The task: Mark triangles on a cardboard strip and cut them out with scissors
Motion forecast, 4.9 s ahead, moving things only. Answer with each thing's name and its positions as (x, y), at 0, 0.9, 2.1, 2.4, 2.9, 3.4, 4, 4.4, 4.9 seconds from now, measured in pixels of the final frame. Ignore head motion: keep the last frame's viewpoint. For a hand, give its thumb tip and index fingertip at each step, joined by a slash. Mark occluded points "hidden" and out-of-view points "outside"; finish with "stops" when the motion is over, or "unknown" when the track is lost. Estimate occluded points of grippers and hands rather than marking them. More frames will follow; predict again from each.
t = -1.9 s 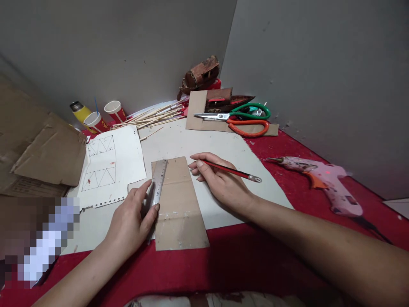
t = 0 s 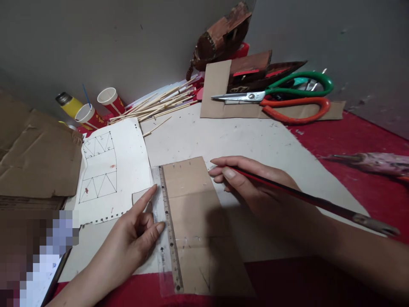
clear plastic ruler: (164, 223) (163, 222) (164, 220) (164, 220) (165, 221) (164, 221) (150, 198) (186, 160) (208, 204)
red and black pencil: (300, 197) (225, 175) (209, 190) (208, 191) (210, 192) (211, 192) outside (268, 232) (315, 256)
left hand: (161, 221)/(152, 188) (163, 224)/(158, 186) (163, 225)/(161, 187) (163, 224)/(160, 187) (163, 223)/(161, 187) (163, 223)/(161, 187) (155, 209)/(151, 175) (180, 215)/(172, 169) (178, 248)/(177, 218)
right hand: (220, 168)/(210, 167) (172, 190)/(178, 189) (174, 194)/(175, 204) (174, 195)/(176, 205) (176, 194)/(175, 204) (178, 196)/(178, 204) (177, 256)/(184, 234) (238, 207)/(217, 180) (272, 219)/(238, 203)

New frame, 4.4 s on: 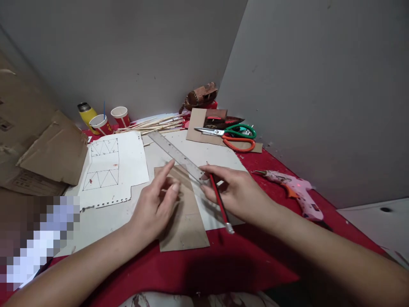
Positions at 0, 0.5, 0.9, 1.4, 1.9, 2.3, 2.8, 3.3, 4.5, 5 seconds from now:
clear plastic ruler: (180, 159) (190, 192) (195, 200) stops
red and black pencil: (219, 199) (242, 215) (250, 226) (252, 222) (251, 221) (252, 219) (253, 222) (253, 221) (255, 220) (245, 224)
left hand: (175, 185)/(172, 162) (167, 220)/(169, 197) (174, 230)/(181, 214) (180, 230)/(186, 207) (179, 229)/(186, 205) (178, 229)/(186, 207) (178, 229)/(186, 207) (178, 230)/(186, 207) (177, 230)/(185, 207) (179, 232)/(188, 206)
right hand: (206, 186)/(196, 172) (224, 198)/(207, 191) (231, 205)/(217, 205) (235, 206)/(214, 200) (235, 200)/(215, 197) (233, 199)/(215, 196) (235, 202)/(214, 195) (235, 201)/(216, 195) (234, 199)/(215, 195) (235, 202)/(214, 196)

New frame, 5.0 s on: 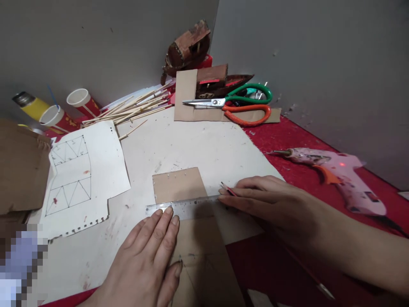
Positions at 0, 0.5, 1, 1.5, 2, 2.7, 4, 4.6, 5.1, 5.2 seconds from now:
clear plastic ruler: (190, 209) (190, 209) (186, 211) (179, 212) (179, 212) (179, 212) (183, 209) (187, 208) stops
red and black pencil: (262, 243) (278, 243) (202, 179) (187, 180) (181, 178) (180, 176) (192, 171) (219, 164) (238, 161) (252, 160)
left hand: (172, 258)/(180, 221) (174, 258)/(180, 221) (172, 262)/(178, 222) (170, 259)/(179, 223) (170, 260)/(179, 222) (171, 258)/(180, 220) (178, 261)/(181, 222) (184, 261)/(181, 221) (178, 258)/(181, 221) (177, 260)/(181, 221)
right hand: (244, 206)/(214, 201) (242, 208)/(215, 204) (167, 199)/(166, 204) (159, 199)/(165, 205) (159, 200)/(164, 204) (158, 199)/(163, 202) (170, 197)/(176, 196) (193, 191)/(200, 191) (206, 188)/(217, 189) (208, 183)/(223, 186)

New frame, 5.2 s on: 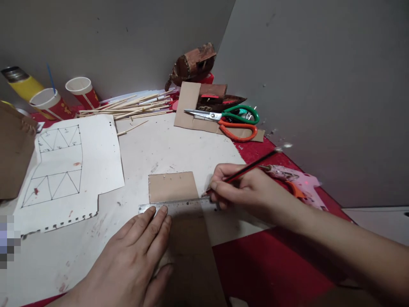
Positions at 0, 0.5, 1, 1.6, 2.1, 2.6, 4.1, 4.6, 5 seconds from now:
clear plastic ruler: (183, 207) (187, 214) (188, 215) (187, 210) (185, 208) stops
red and black pencil: (246, 169) (296, 218) (278, 235) (263, 226) (274, 224) (224, 183) (209, 181) (218, 177) (227, 174)
left hand: (166, 259)/(173, 222) (163, 265)/(176, 229) (164, 261)/(175, 223) (170, 264)/(178, 220) (174, 266)/(178, 220) (172, 262)/(179, 220) (180, 267)/(180, 220) (169, 263)/(180, 221) (171, 262)/(179, 219)
right hand: (205, 186)/(217, 190) (234, 185)/(214, 178) (224, 202)/(207, 194) (221, 197)/(204, 191) (221, 193)/(203, 185) (187, 194)/(191, 203) (184, 193)/(193, 201) (197, 192)/(208, 200) (206, 190)/(217, 197)

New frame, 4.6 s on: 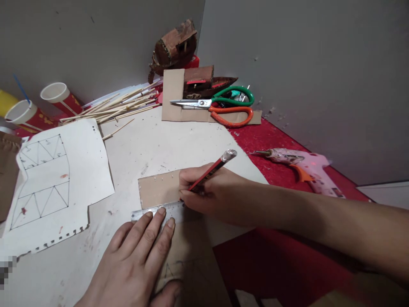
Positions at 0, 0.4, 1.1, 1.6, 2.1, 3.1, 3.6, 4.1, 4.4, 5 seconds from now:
clear plastic ruler: (178, 211) (179, 211) (180, 210) (188, 220) (194, 231) (191, 248) (172, 249) (112, 193) (116, 192) (124, 186)
red and black pencil: (208, 174) (217, 169) (250, 159) (253, 171) (200, 167) (217, 171) (253, 135) (227, 158) (224, 160) (230, 158)
cardboard strip with pencilled triangles: (179, 235) (179, 235) (179, 235) (179, 235) (179, 235) (177, 239) (182, 185) (180, 223) (180, 219) (173, 220)
left hand: (168, 270)/(175, 225) (170, 269)/(173, 222) (171, 270)/(173, 226) (165, 271)/(176, 235) (163, 280)/(173, 250) (159, 274)/(160, 244) (137, 286)/(141, 241) (114, 219)/(101, 186) (117, 220)/(104, 187) (120, 223)/(115, 195)
right hand: (188, 193)/(198, 202) (197, 189)/(208, 197) (208, 179)/(216, 187) (210, 162)/(200, 169) (185, 166)/(175, 160) (183, 187)/(174, 172) (210, 136)/(207, 124) (187, 167)/(180, 152) (186, 167)/(180, 152) (197, 141)/(189, 133)

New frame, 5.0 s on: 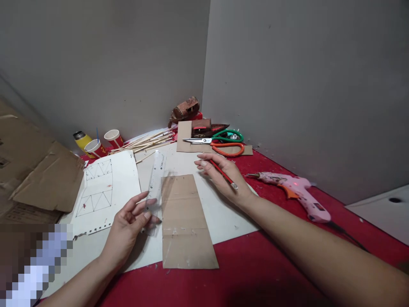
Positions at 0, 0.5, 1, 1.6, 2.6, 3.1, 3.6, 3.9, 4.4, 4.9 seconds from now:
clear plastic ruler: (155, 188) (175, 211) (197, 181) (178, 180) (245, 219) (215, 193) (219, 206) (220, 213) (202, 229) (197, 221)
red and black pencil: (222, 173) (202, 218) (221, 198) (197, 196) (303, 286) (267, 249) (264, 252) (263, 254) (240, 271) (237, 236)
cardboard strip with pencilled triangles: (185, 217) (185, 217) (183, 210) (194, 236) (202, 227) (206, 232) (211, 253) (210, 251) (192, 238) (194, 242)
left hand: (151, 209)/(148, 194) (165, 205)/(168, 199) (173, 180)/(171, 172) (157, 199)/(159, 192) (164, 260)/(167, 236) (163, 258)/(168, 237) (162, 229)/(168, 214) (165, 208)/(167, 199) (170, 259)/(172, 226) (174, 232)/(186, 220)
right hand: (200, 162)/(196, 158) (186, 218)/(174, 202) (195, 196)/(201, 197) (175, 191)/(180, 192) (258, 257)/(253, 229) (231, 223)/(225, 195) unknown

